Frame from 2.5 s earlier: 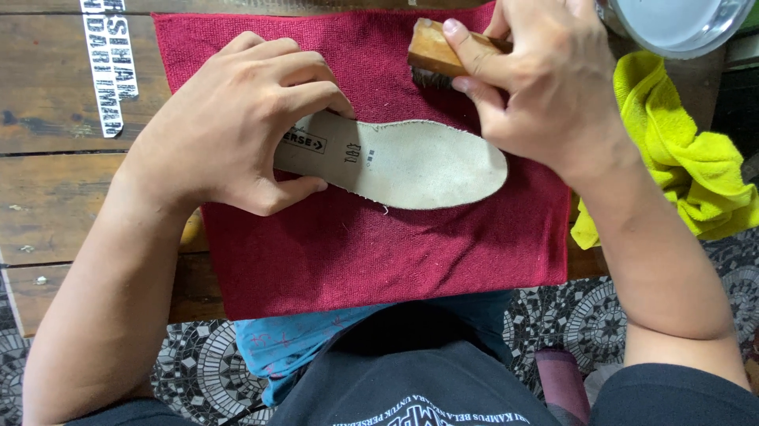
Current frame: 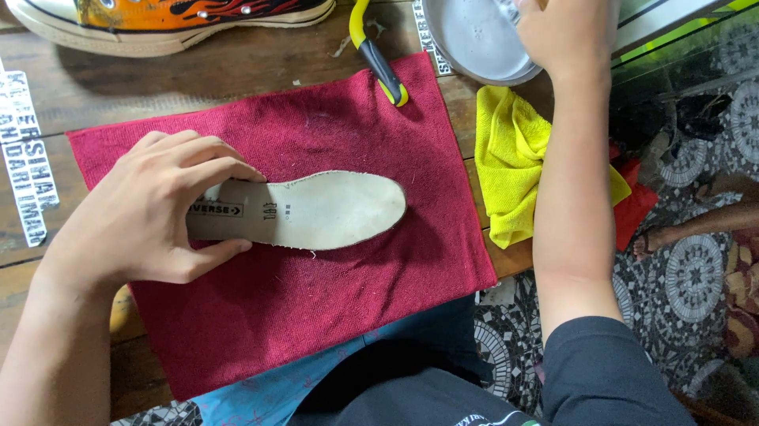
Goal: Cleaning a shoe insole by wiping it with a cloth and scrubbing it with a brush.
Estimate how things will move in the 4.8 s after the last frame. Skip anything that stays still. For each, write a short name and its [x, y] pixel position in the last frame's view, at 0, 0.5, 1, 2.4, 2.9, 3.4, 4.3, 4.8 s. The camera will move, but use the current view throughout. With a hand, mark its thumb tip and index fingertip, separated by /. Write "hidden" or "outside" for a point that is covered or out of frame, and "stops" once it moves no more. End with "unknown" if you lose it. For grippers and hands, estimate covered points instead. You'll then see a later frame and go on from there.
beige Converse insole: [280, 214] [280, 213] [277, 214] [276, 215] [277, 214] [277, 201] [260, 196] [204, 229]
wooden scrub brush: hidden hidden outside [544, 4] [537, 5] [545, 6] [548, 17] [283, 221]
left hand: [248, 250]/[257, 190] [248, 250]/[255, 186] [242, 251]/[252, 187] [241, 251]/[249, 190] [245, 251]/[248, 189] [236, 225]/[256, 165] [233, 239]/[289, 173] [194, 272]/[246, 199]

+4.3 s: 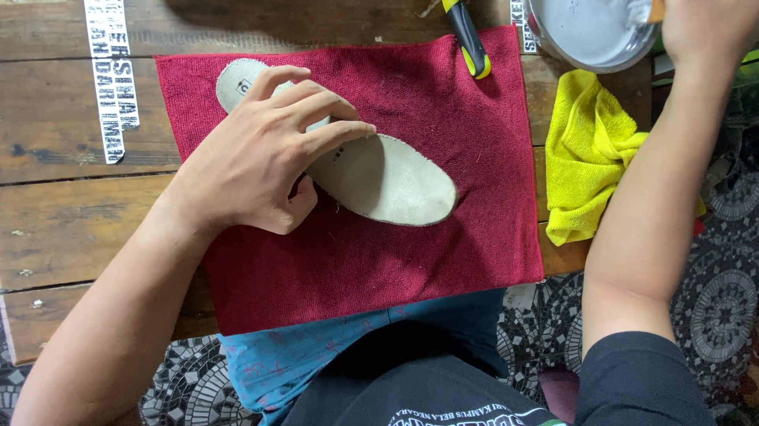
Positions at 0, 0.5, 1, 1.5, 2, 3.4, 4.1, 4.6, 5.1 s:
beige Converse insole: [339, 151] [278, 175] [247, 161] [328, 166] [326, 167] [320, 164] [319, 157] [319, 167] [318, 166]
wooden scrub brush: [655, 11] [375, 177] [342, 179] [414, 185] [426, 191] [412, 190] [419, 186] [416, 195] [415, 199]
left hand: [305, 190]/[373, 133] [260, 216]/[323, 152] [237, 204]/[289, 131] [293, 208]/[366, 145] [288, 207]/[362, 149] [291, 202]/[365, 147] [286, 193]/[358, 145] [292, 207]/[362, 150] [289, 204]/[353, 142]
right hand: [701, 15]/outside [391, 200]/[353, 160] [361, 197]/[313, 162] [414, 206]/[376, 161] [423, 211]/[420, 181] [414, 206]/[397, 174] [422, 205]/[420, 177] [420, 213]/[410, 185] [416, 218]/[401, 187]

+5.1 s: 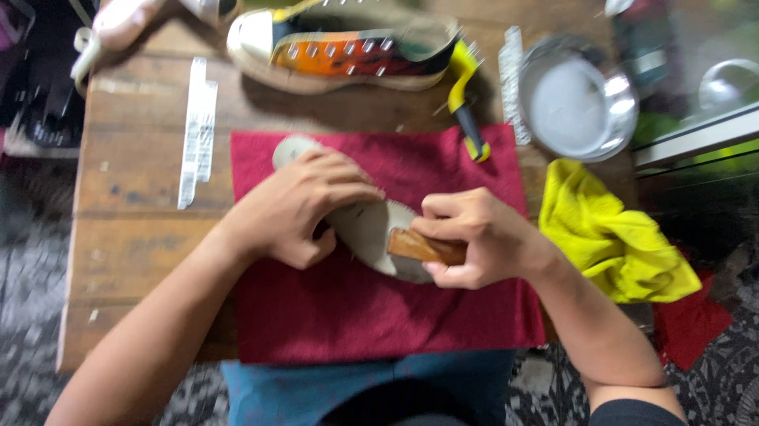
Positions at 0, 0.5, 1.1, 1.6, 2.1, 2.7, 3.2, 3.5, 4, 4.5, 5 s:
beige Converse insole: [352, 217] [355, 215] [356, 218] [351, 215] [349, 214] [351, 211] [350, 208] [344, 201] stops
wooden scrub brush: [428, 247] [430, 238] [427, 234] [423, 239] [430, 264] [434, 269] [429, 244] [413, 241] [413, 243] [426, 264] [406, 248]
left hand: [326, 245]/[381, 200] [326, 245]/[383, 200] [325, 246]/[381, 203] [326, 245]/[380, 202] [326, 245]/[379, 204] [327, 243]/[379, 202] [324, 239]/[376, 197] [327, 240]/[380, 188] [361, 267]/[387, 196] stops
right hand: [428, 264]/[417, 237] [428, 252]/[422, 229] [426, 243]/[425, 229] [419, 249]/[415, 228] [426, 277]/[431, 259] [430, 280]/[425, 267] [424, 254]/[416, 232] [408, 252]/[388, 224] [405, 246]/[403, 228] [422, 274]/[422, 258] [393, 255]/[396, 232]

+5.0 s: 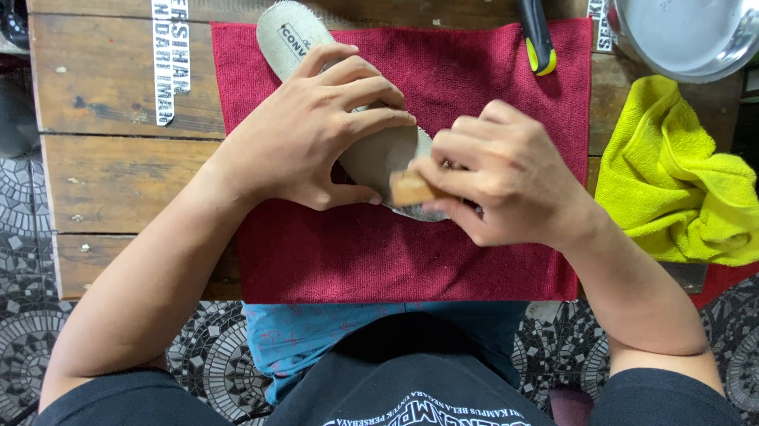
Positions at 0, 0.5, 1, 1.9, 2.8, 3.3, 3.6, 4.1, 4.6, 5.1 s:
wooden scrub brush: [433, 187] [467, 175] [448, 198] [473, 195] [445, 205] [462, 185] [451, 191] [471, 200] [462, 210] [460, 167]
right hand: [417, 194]/[423, 166] [452, 189]/[454, 155] [430, 206]/[426, 179] [464, 212]/[461, 184] [430, 215]/[430, 197] [448, 194]/[455, 172] [443, 198]/[442, 177] [457, 217]/[471, 193] [450, 218]/[452, 199] [437, 184]/[451, 151]

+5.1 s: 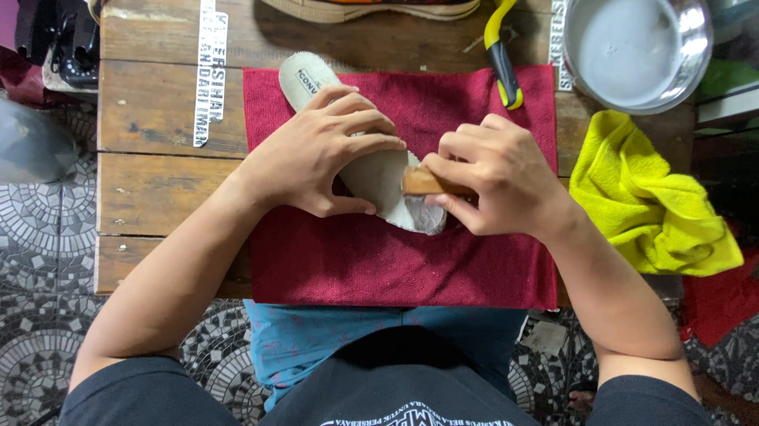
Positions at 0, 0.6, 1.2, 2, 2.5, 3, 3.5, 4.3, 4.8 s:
wooden scrub brush: [441, 181] [437, 192] [420, 210] [440, 189] [442, 217] [434, 188] [445, 216] [429, 210] [447, 191]
right hand: [422, 196]/[433, 168] [427, 199]/[425, 180] [407, 215]/[417, 198] [421, 203]/[437, 178] [421, 235]/[440, 212] [411, 201]/[427, 173] [430, 227]/[447, 210] [403, 221]/[430, 202] [422, 199]/[456, 190]

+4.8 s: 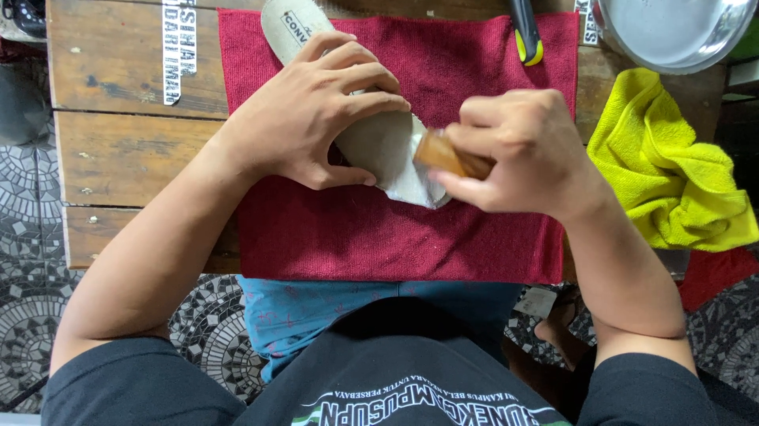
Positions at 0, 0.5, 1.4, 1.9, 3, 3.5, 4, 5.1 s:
beige Converse insole: [355, 110] [354, 109] [352, 108] [349, 109] [348, 109] [349, 108] [349, 124] [341, 120]
wooden scrub brush: [455, 159] [425, 182] [445, 181] [425, 156] [431, 188] [440, 152] [465, 125] [426, 139]
left hand: [373, 188]/[410, 109] [372, 189]/[410, 107] [373, 191]/[408, 109] [368, 191]/[408, 108] [371, 192]/[406, 108] [357, 185]/[390, 94] [360, 204]/[376, 98] [366, 176]/[394, 91]
right hand: [426, 167]/[465, 157] [396, 201]/[421, 173] [427, 195]/[446, 171] [403, 170]/[431, 145] [410, 205]/[441, 183] [414, 161]/[410, 85] [442, 147]/[450, 89] [409, 147]/[400, 97]

